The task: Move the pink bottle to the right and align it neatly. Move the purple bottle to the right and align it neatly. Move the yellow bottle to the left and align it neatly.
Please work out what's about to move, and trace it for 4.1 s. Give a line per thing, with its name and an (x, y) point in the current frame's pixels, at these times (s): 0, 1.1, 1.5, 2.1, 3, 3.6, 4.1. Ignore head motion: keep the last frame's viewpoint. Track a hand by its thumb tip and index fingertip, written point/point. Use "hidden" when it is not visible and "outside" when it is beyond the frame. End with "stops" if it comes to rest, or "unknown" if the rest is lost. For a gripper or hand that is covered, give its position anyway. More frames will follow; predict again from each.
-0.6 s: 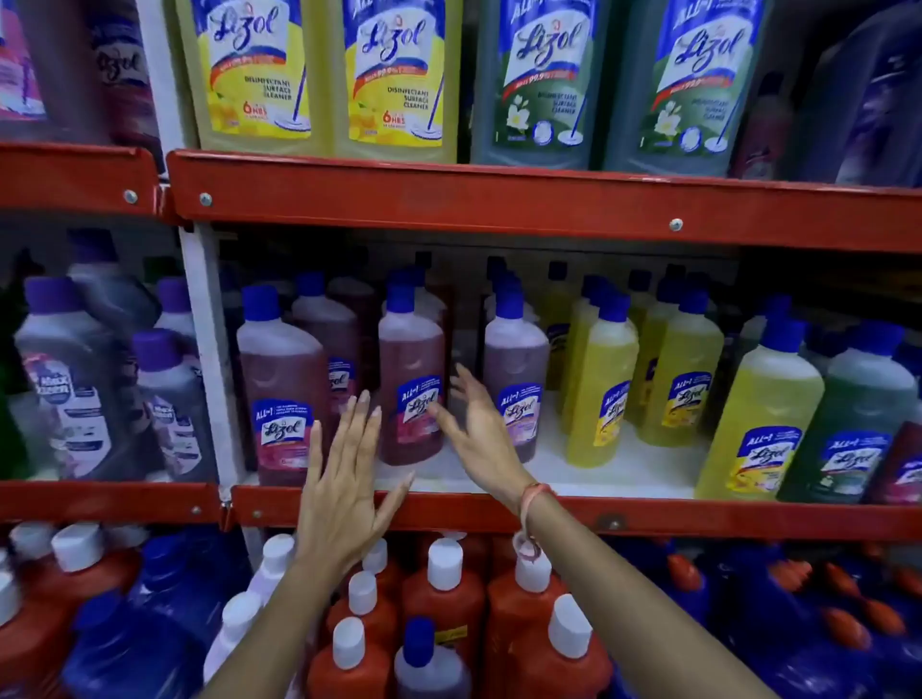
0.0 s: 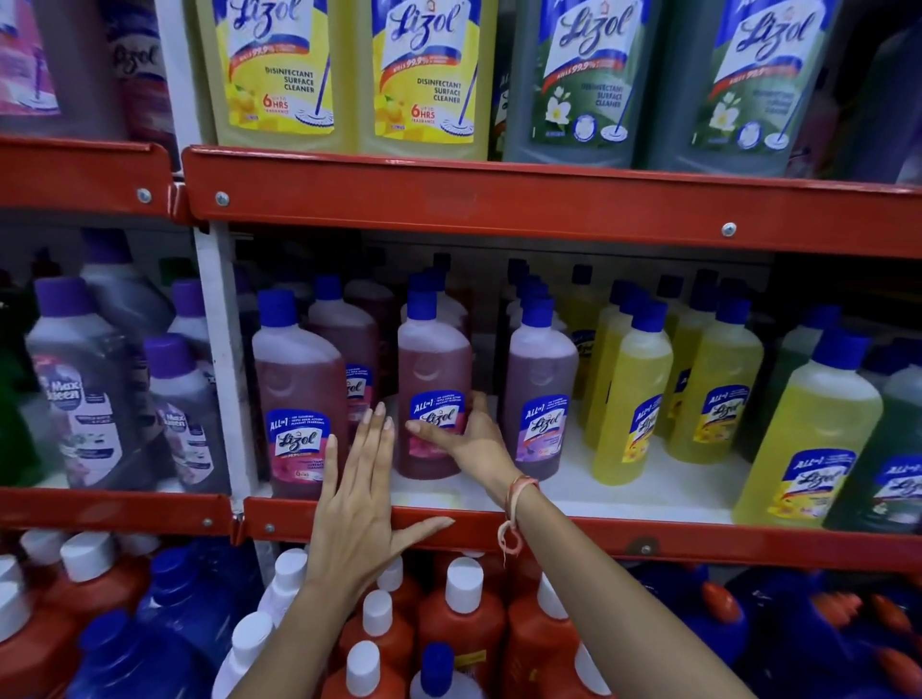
pink Lizol bottle: (434, 392) (441, 416) stops
purple Lizol bottle: (539, 393) (537, 396) (541, 408) (549, 421) stops
yellow Lizol bottle: (634, 398) (634, 398) (634, 398) (634, 398) (637, 412) (650, 428) (663, 429)
left hand: (448, 508)/(383, 424) (450, 513)/(388, 430) (450, 513)/(388, 430) (447, 514)/(378, 444) (443, 516)/(380, 453) (442, 514)/(380, 462) (395, 477)/(386, 432)
right hand: (409, 427)/(451, 396) (524, 421)/(562, 384) (519, 440)/(538, 419) (552, 466)/(559, 443) (626, 439)/(638, 422) (640, 479)/(648, 456) (489, 453)/(480, 437)

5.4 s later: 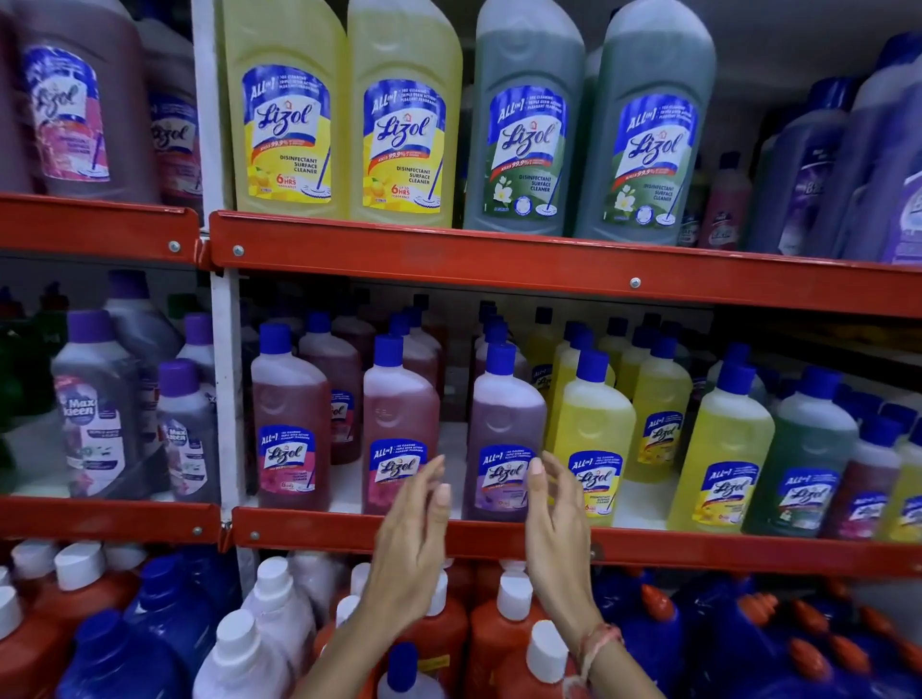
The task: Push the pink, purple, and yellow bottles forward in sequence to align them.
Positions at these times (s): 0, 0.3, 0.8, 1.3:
left hand: (442, 489)/(449, 454) (490, 473)/(478, 441) (494, 465)/(483, 436) (582, 482)/(564, 455)
right hand: (538, 466)/(535, 450) (528, 472)/(544, 447) (542, 465)/(547, 444) (637, 465)/(637, 443)

